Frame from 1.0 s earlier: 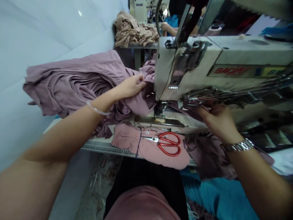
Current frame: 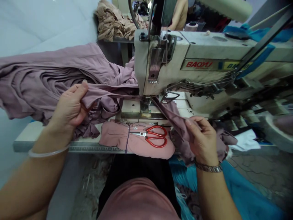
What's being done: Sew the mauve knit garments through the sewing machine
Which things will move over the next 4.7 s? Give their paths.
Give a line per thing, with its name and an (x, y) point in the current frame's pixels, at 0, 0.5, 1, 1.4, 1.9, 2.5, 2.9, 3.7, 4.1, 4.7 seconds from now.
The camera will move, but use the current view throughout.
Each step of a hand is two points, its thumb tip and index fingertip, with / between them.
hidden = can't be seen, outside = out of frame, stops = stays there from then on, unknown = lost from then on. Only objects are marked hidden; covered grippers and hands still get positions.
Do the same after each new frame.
mauve knit garment: (126, 95) (123, 93) (130, 102) (130, 102) (130, 100) (130, 100) (130, 99) (130, 98) (130, 96) (131, 94)
right hand: (187, 123)/(191, 122) (185, 125)/(188, 124) (161, 120)/(154, 111) (156, 122)/(151, 111) (153, 123)/(150, 112) (149, 122)/(146, 112) (148, 122)/(147, 112) (149, 120)/(146, 117) (149, 114)/(146, 110) (153, 115)/(146, 110)

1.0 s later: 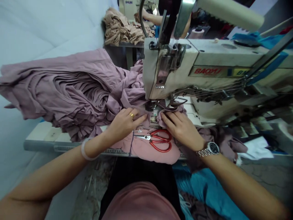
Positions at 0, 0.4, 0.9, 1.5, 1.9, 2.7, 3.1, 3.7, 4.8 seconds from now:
mauve knit garment: (135, 105) (136, 104) (136, 103) (135, 102) (136, 102) (136, 101) (136, 99) (136, 97) (138, 81)
left hand: (140, 121)/(147, 116) (143, 123)/(148, 119) (143, 124)/(149, 116) (144, 123)/(149, 116) (145, 123)/(150, 115) (148, 123)/(149, 119) (150, 122)/(150, 114) (149, 121)/(149, 114) (120, 103)/(115, 105)
right hand: (166, 124)/(159, 114) (160, 126)/(156, 114) (158, 126)/(155, 115) (154, 125)/(151, 115) (153, 125)/(152, 115) (154, 123)/(151, 120) (154, 117)/(151, 113) (158, 118)/(151, 113) unknown

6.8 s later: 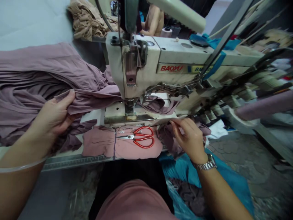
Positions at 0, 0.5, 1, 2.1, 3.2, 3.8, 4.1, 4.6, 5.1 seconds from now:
mauve knit garment: (108, 98) (107, 100) (106, 99) (117, 105) stops
right hand: (173, 127)/(171, 123) (164, 112)/(163, 111) (172, 126)/(170, 124) (176, 110)/(168, 108) (141, 125)/(137, 116) (136, 127)/(132, 118) (137, 127)/(132, 117) (134, 123)/(131, 113) (135, 119)/(131, 114)

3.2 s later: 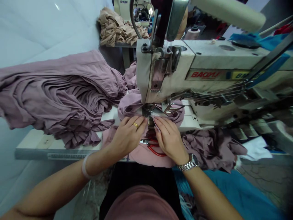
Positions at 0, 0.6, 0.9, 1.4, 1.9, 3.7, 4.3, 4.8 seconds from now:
mauve knit garment: (135, 107) (135, 107) (134, 107) (134, 106) (134, 106) (135, 90) hidden hidden
mauve knit garment: hidden hidden hidden hidden hidden (109, 86) (125, 87) (125, 96)
left hand: (142, 129)/(147, 120) (142, 129)/(146, 120) (141, 129)/(147, 119) (143, 126)/(146, 117) (145, 128)/(148, 123) (107, 82)/(106, 84) (124, 81)/(124, 81) (110, 104)/(107, 106)
right hand: (157, 131)/(154, 121) (152, 133)/(149, 122) (153, 133)/(149, 122) (151, 128)/(148, 117) (152, 124)/(148, 118) unknown

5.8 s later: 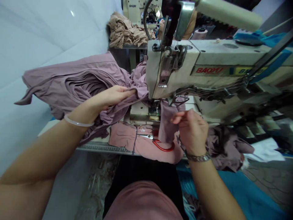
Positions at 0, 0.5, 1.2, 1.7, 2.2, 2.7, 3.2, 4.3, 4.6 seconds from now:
left hand: (136, 93)/(130, 97) (126, 100)/(123, 100) (136, 111)/(131, 106) (145, 121)/(151, 117) (148, 122)/(150, 122) (149, 124)/(154, 118) (148, 123)/(153, 116) (149, 121)/(152, 114) (150, 121)/(152, 114)
right hand: (195, 114)/(183, 117) (169, 138)/(167, 113) (160, 126)/(156, 113) (166, 126)/(161, 116) (163, 126)/(160, 115) (163, 127)/(161, 115) (159, 126)/(157, 116) (156, 123)/(154, 113) (157, 122)/(154, 112)

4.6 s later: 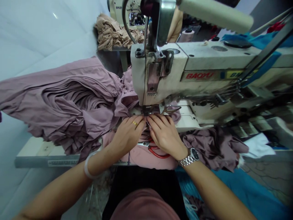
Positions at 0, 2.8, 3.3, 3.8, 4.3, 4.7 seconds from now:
mauve knit garment: hidden hidden (128, 103) (126, 99) (136, 112) (135, 113)

